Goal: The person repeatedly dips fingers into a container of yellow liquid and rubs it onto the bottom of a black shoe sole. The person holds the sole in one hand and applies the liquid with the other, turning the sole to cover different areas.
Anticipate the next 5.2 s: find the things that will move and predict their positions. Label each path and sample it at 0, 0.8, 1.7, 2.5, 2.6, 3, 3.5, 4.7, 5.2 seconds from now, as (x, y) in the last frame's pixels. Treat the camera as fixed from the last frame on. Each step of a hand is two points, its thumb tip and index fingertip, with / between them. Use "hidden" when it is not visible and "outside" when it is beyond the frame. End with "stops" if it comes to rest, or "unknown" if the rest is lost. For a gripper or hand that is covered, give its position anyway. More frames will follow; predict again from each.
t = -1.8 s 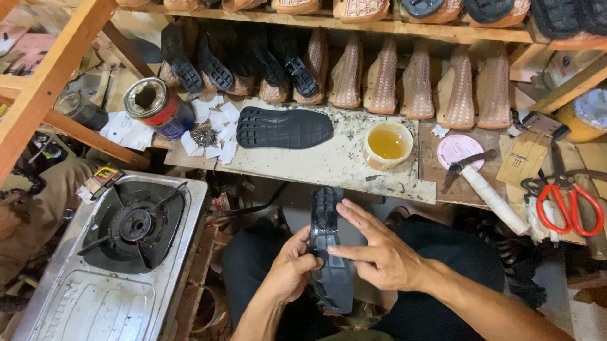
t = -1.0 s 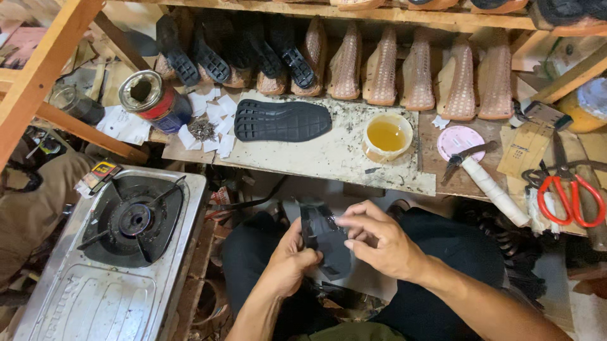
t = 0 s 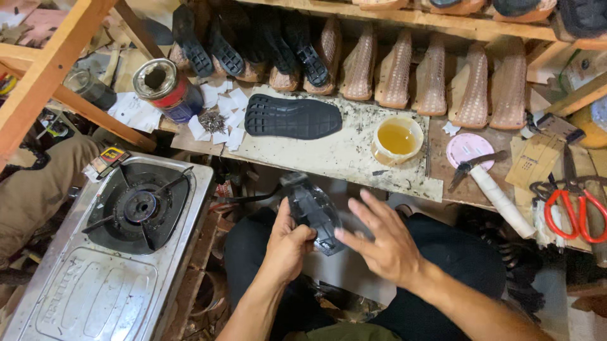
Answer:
black rubber shoe sole: (311, 212) (307, 203) (302, 249) (301, 254) (306, 255) (312, 256) (317, 256) (317, 225) (303, 221)
left hand: (312, 230)/(305, 193) (310, 232)/(306, 194) (280, 242)/(304, 236) (257, 234)/(309, 212) (256, 233)/(316, 209) (265, 230)/(320, 212) (257, 235)/(321, 214) (268, 208)/(314, 183) (252, 203)/(288, 176)
right hand: (355, 235)/(338, 231) (375, 229)/(354, 217) (368, 238)/(356, 180) (383, 172)/(389, 178) (361, 224)/(357, 210) (342, 229)/(344, 221) (372, 194)/(363, 187) (311, 286)/(302, 256) (315, 299)/(306, 270)

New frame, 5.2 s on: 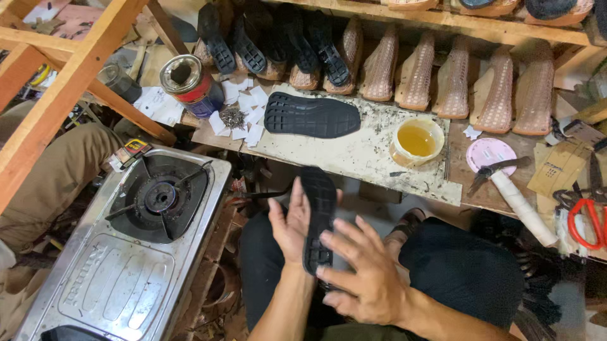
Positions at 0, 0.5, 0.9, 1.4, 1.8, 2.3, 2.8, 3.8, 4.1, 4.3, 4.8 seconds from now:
black rubber shoe sole: (319, 220) (314, 182) (352, 48) (358, 53) (361, 73) stops
black rubber shoe sole: (311, 116) (311, 116) (311, 116) (311, 116) (311, 116) (308, 216) (319, 231) (342, 258) (336, 247) (330, 237) (326, 239)
left hand: (269, 199)/(305, 174) (269, 220)/(285, 177) (263, 229)/(266, 210) (277, 228)/(276, 215) (280, 227)/(279, 214) (311, 240)/(281, 211) (319, 244)/(328, 240) (341, 251)/(353, 240) (332, 232)/(341, 222) (321, 218)/(327, 206) (323, 242)/(332, 224)
right hand: (329, 296)/(321, 267) (345, 241)/(347, 196) (377, 85)/(393, 51) (351, 95)/(349, 61) (332, 132)/(322, 100) (346, 214)/(320, 196) (386, 161)/(400, 130) (382, 224)/(362, 216) (372, 247)/(348, 243) (365, 263)/(355, 242) (388, 162)/(400, 134)

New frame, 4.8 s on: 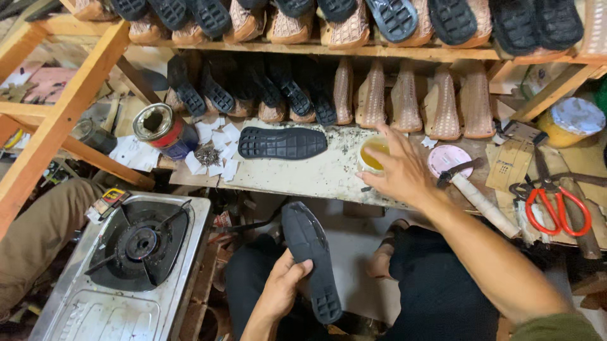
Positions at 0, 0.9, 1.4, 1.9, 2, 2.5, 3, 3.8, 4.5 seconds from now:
black rubber shoe sole: (312, 260) (326, 264) (307, 252) (304, 248) (310, 250) (325, 254) (323, 243) (305, 226) (301, 248)
left hand: (309, 264)/(316, 244) (320, 265)/(329, 240) (294, 243)/(307, 238) (305, 272)/(309, 241) (308, 271)/(312, 236) (316, 271)/(329, 236) (322, 273)/(327, 227) (308, 246)/(309, 214) (297, 266)/(300, 252)
right hand: (358, 177)/(365, 151) (356, 236)/(331, 236) (356, 219)/(344, 224) (375, 170)/(387, 165) (373, 187)/(382, 189) (362, 246)/(334, 233) (356, 252)/(330, 240) (354, 251)/(333, 248) (358, 237)/(358, 194)

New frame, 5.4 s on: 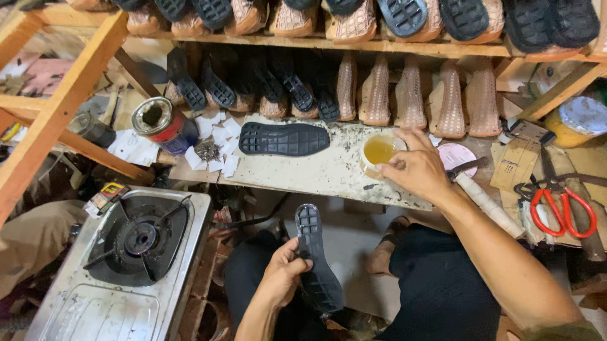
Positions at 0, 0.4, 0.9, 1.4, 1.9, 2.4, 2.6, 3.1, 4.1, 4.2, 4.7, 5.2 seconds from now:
black rubber shoe sole: (317, 259) (331, 254) (332, 256) (331, 258) (331, 260) (313, 258) (307, 262) (325, 257) (318, 247) (328, 253) (310, 234) (301, 228)
left hand: (310, 265)/(318, 240) (321, 260)/(329, 234) (325, 264)/(336, 238) (323, 266)/(338, 236) (318, 269)/(331, 234) (308, 275)/(309, 235) (304, 272)/(309, 236) (316, 276)/(329, 237) (314, 271)/(320, 228) (319, 273)/(325, 225) (308, 259)/(311, 217) (301, 249)/(296, 214)
right hand: (375, 167)/(388, 164) (354, 248)/(327, 241) (363, 245)/(333, 233) (356, 237)/(330, 234) (357, 244)/(330, 247) (371, 185)/(377, 156) (379, 177)/(388, 172) (360, 253)/(329, 246) (358, 263)/(337, 270) (360, 257)/(335, 256) (359, 265)/(332, 273) (357, 257)/(333, 260)

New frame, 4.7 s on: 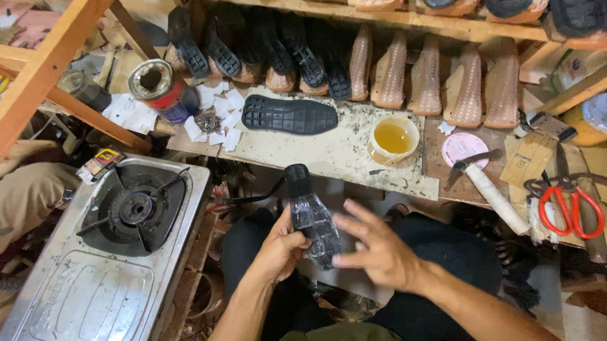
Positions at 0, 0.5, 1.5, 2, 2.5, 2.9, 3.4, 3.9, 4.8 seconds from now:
black rubber shoe sole: (311, 217) (302, 211) (321, 234) (332, 252) (344, 192) (379, 58) (370, 73) stops
black rubber shoe sole: (289, 115) (289, 115) (289, 115) (289, 115) (289, 115) (289, 115) (289, 115) (279, 143) (333, 250)
left hand: (307, 242)/(312, 200) (301, 231)/(298, 196) (309, 264)/(324, 213) (309, 282)/(337, 241) (269, 237)/(258, 194) (261, 232)/(250, 209) (263, 230)/(256, 209) (258, 226)/(241, 204) (311, 258)/(329, 233)
right hand: (358, 250)/(331, 257) (356, 243)/(333, 245) (363, 228)/(343, 224) (376, 226)/(341, 199) (372, 199)/(350, 153) (367, 79)/(403, 30) (320, 120)/(317, 82) (309, 146)/(292, 115) (339, 207)/(339, 171)

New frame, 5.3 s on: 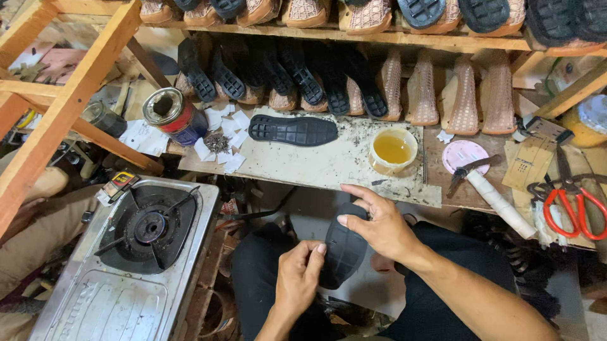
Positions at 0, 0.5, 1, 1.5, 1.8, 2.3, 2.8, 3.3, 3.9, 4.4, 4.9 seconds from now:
black rubber shoe sole: (343, 246) (339, 251) (319, 266) (327, 258) (331, 269) (331, 263) (334, 266) (343, 268) (336, 265) (316, 274) (321, 259)
left hand: (321, 250)/(324, 254) (341, 274)/(342, 257) (317, 262)/(326, 253) (325, 250)/(332, 233) (330, 262)/(340, 241) (328, 255)/(335, 233) (329, 268)/(336, 235) (338, 272)/(346, 238) (331, 267)/(336, 234) (319, 267)/(324, 262) (316, 256)/(326, 238)
right hand: (342, 221)/(340, 190) (334, 231)/(324, 200) (378, 174)/(389, 152) (363, 254)/(350, 229) (374, 233)/(348, 224) (365, 264)/(341, 269) (372, 236)/(346, 225) (367, 238)/(335, 229) (373, 244)/(334, 236) (378, 169)/(383, 147) (370, 229)/(360, 223)

